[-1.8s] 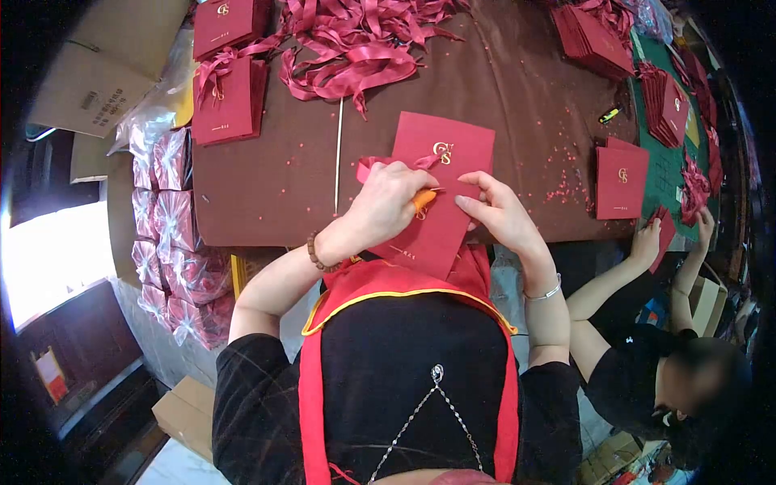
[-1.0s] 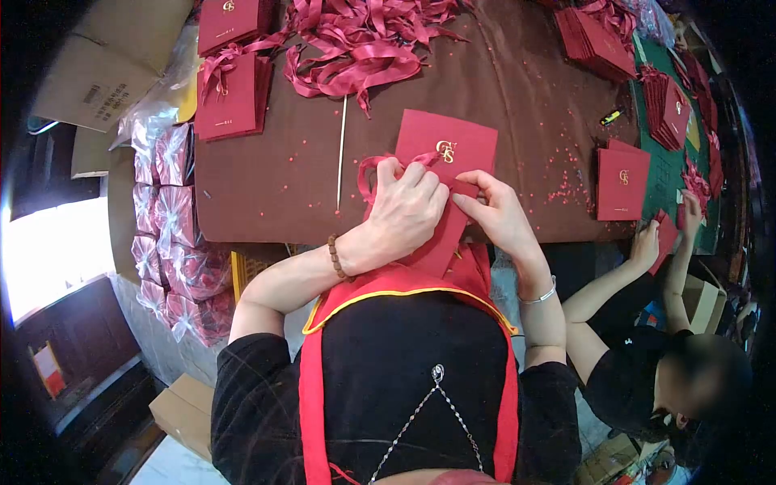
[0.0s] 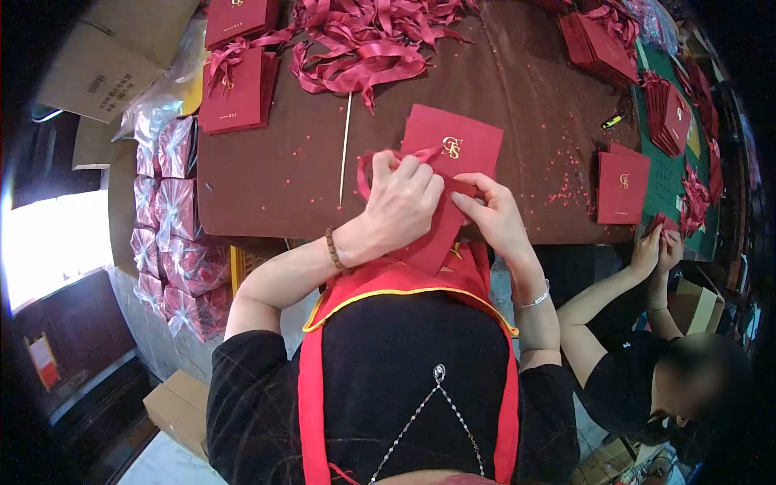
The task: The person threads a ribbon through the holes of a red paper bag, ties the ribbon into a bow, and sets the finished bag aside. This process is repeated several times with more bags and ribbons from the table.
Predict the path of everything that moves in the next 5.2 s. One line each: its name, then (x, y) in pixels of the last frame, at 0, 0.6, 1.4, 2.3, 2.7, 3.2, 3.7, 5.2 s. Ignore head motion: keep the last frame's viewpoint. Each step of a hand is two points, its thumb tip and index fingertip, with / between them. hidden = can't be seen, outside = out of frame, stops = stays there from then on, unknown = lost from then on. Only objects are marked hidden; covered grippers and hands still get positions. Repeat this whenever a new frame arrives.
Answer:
red paper bag with gold logo: (433, 233) (434, 234) (438, 231) (432, 236) (415, 237) (421, 237) (418, 238) (442, 209)
red satin ribbon: (365, 165) (365, 164) (365, 174) (361, 196) (391, 233) (395, 230) (396, 224) (466, 142)
left hand: (432, 197)/(431, 195) (435, 193)/(430, 194) (445, 201)/(443, 190) (442, 205)/(440, 190) (432, 197)/(427, 196) (446, 190)/(444, 190) (455, 176)/(447, 180) (418, 150)/(419, 154)
right hand: (455, 198)/(451, 182) (457, 199)/(452, 183) (466, 198)/(462, 181) (463, 210)/(459, 193) (455, 216)/(452, 202) (458, 215)/(457, 200) (447, 220)/(451, 202) (497, 183)/(503, 180)

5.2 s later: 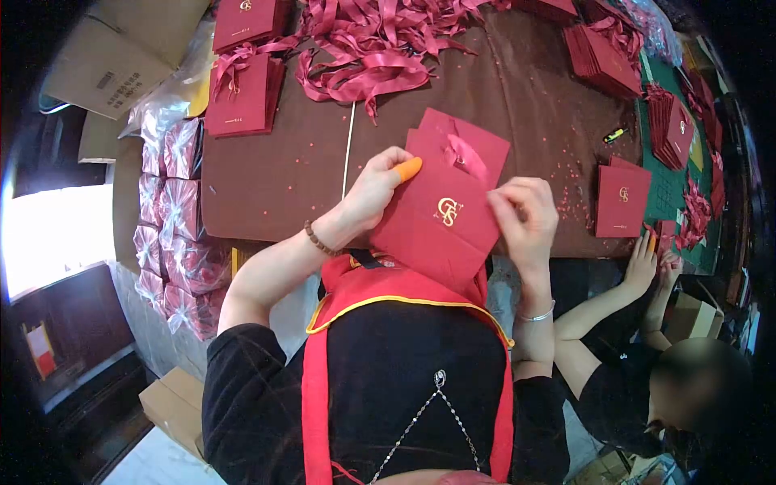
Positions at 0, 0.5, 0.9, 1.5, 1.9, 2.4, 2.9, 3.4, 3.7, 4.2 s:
red paper bag with gold logo: (439, 221) (435, 238) (435, 238) (445, 238) (445, 241) (444, 243) (447, 247) stops
red satin ribbon: (464, 155) (456, 160) (446, 156) (451, 149) (453, 152) (453, 159) (456, 162) (455, 160) (455, 160) (461, 163)
red satin ribbon: hidden hidden (366, 92) (341, 109) (316, 127) (325, 172) (323, 191) (332, 198) (334, 200) (344, 203)
left hand: (418, 162)/(418, 166) (405, 170)/(412, 170) (367, 119)/(375, 106) (172, 26)/outside (282, 60)/(302, 48) (408, 187)/(418, 178) (422, 206)/(429, 196) (435, 203)/(441, 196) (430, 203)/(439, 198) (445, 214)/(450, 206)
right hand: (494, 196)/(500, 194) (459, 205)/(468, 194) (455, 201)/(463, 188) (453, 203)/(464, 187) (454, 205)/(464, 189) (463, 199)/(460, 193) (461, 210)/(457, 199) stops

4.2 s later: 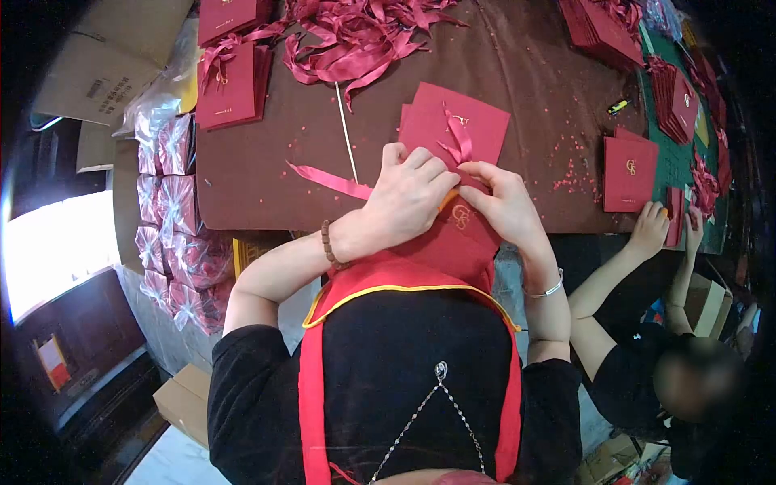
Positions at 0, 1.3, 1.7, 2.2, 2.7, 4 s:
red paper bag with gold logo: (451, 228) (430, 228) (429, 229) (432, 228) (437, 230) (440, 224)
red satin ribbon: (458, 136) (459, 148) (460, 149) (450, 156) (454, 151) (469, 142)
red satin ribbon: (337, 183) (362, 192) (365, 195) (375, 191) (411, 192) (348, 165)
left hand: (445, 190)/(449, 181) (433, 189)/(435, 192) (438, 190)/(437, 192) (444, 129)/(446, 133) (427, 167)/(424, 166) (246, 194)/(274, 147)
right hand: (462, 190)/(459, 170) (445, 201)/(452, 186) (443, 201)/(452, 184) (441, 201)/(445, 186) (454, 203)/(460, 182) (486, 201)/(488, 190)

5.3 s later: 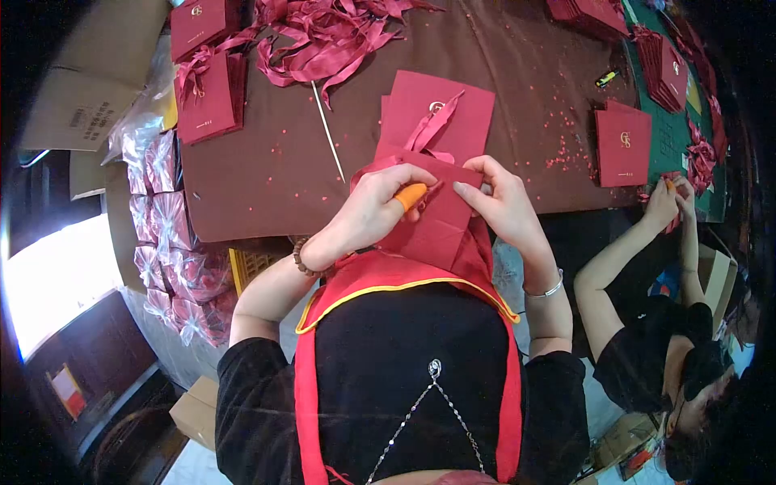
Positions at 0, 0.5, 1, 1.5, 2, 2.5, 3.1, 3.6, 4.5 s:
red paper bag with gold logo: (434, 218) (434, 219) (439, 222) (445, 229) (445, 230) (420, 233) (424, 228) (420, 228) (416, 216)
red satin ribbon: (433, 125) (433, 126) (433, 127) (433, 128) (435, 130) (437, 132) (463, 125) (445, 136) (411, 157)
red satin ribbon: (361, 175) (357, 178) (360, 182) (365, 189) (368, 207) (371, 224) (392, 217) (392, 236) (391, 228)
left hand: (423, 194)/(429, 186) (424, 196)/(427, 186) (433, 185)/(439, 177) (441, 184)/(453, 153) (435, 189)/(441, 177) (430, 183)/(432, 188) (450, 170)/(446, 169) (459, 144)/(450, 144) (440, 136)/(452, 123)
right hand: (458, 188)/(464, 170) (459, 191)/(461, 175) (460, 192)/(460, 175) (461, 194)/(458, 177) (466, 198)/(461, 184) (451, 203)/(452, 189) (462, 197)/(463, 181) (451, 211)/(452, 196) (453, 203)/(455, 187)

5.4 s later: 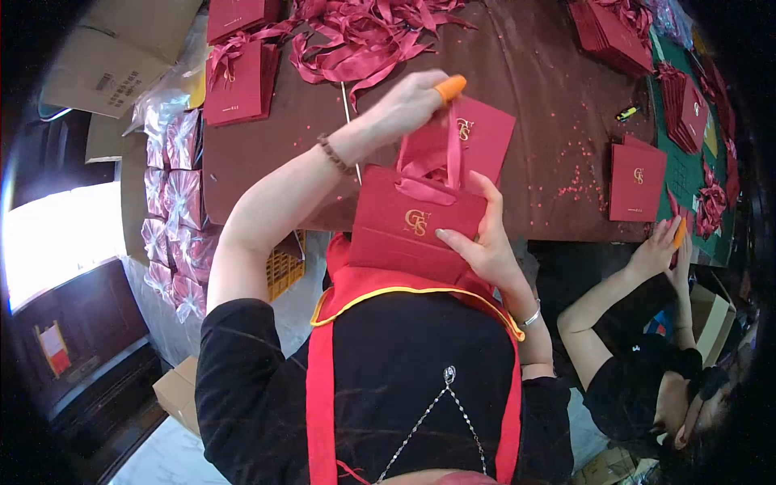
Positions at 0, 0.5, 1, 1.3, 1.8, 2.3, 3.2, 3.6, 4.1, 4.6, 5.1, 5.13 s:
red paper bag with gold logo: (416, 227) (417, 191) (228, 124) (237, 90) (228, 88) stops
red paper bag with gold logo: (467, 136) (467, 136) (467, 136) (467, 136) (467, 136) (467, 136) (456, 152) (446, 170) (439, 186) (437, 191) stops
red satin ribbon: (422, 145) (457, 117) (244, 55) (222, 47) stops
red satin ribbon: (427, 189) (459, 159) (254, 74) (234, 65) (216, 58) stops
red satin ribbon: hidden hidden hidden hidden hidden (383, 69) (279, 107) (320, 135) (326, 138) stops
left hand: (450, 81)/(453, 93) (401, 167)/(404, 127) (215, 125)/(211, 80) (235, 75)/(237, 46) (264, 64)/(251, 49) (368, 90)/(377, 58) (283, 45)/(304, 32) (412, 126)/(417, 121) (414, 145)/(418, 136) (421, 144)/(424, 139) stops
right hand: (440, 234)/(470, 172) (471, 185)/(488, 168) (440, 177)/(439, 158) (448, 183)/(446, 170) (513, 156)/(518, 145) (499, 135)/(508, 120) (457, 143)/(472, 111) (455, 147)/(472, 128) (450, 146)/(450, 138) (447, 149)/(444, 141) stops

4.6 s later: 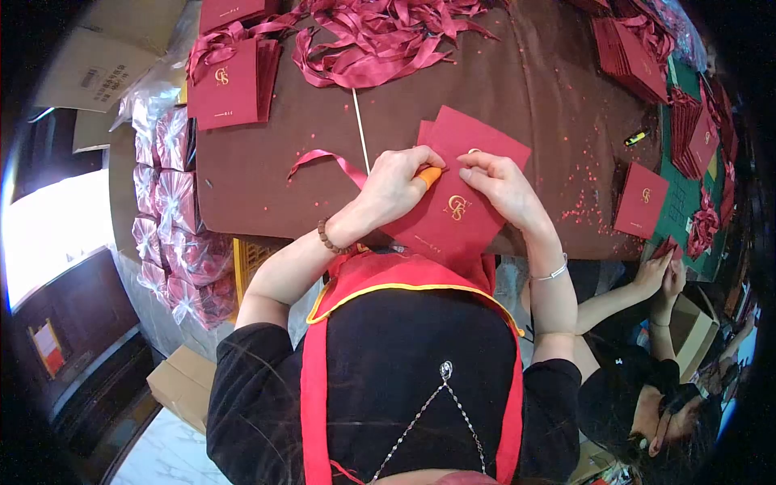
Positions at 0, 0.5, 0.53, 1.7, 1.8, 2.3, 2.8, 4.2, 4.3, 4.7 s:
red paper bag with gold logo: (447, 216) (445, 217) (445, 217) (442, 226) (442, 227) (443, 232) (441, 242) (435, 254) stops
red satin ribbon: (337, 159) (337, 160) (337, 160) (340, 162) (341, 163) (340, 160) (338, 140) (378, 194) (385, 200) (384, 205)
left hand: (436, 169)/(439, 162) (437, 171)/(440, 164) (437, 171)/(440, 164) (435, 177)/(444, 147) (436, 179)/(448, 149) (437, 192)/(442, 165) (433, 201)/(431, 184) (429, 211)/(429, 208) stops
right hand: (461, 174)/(457, 163) (459, 180)/(455, 164) (460, 180)/(455, 165) (457, 191)/(452, 171) (457, 191)/(452, 172) (456, 196)/(454, 179) (454, 207)/(459, 194) (446, 226)/(448, 214) (450, 222)/(451, 210) (440, 226)/(439, 213)

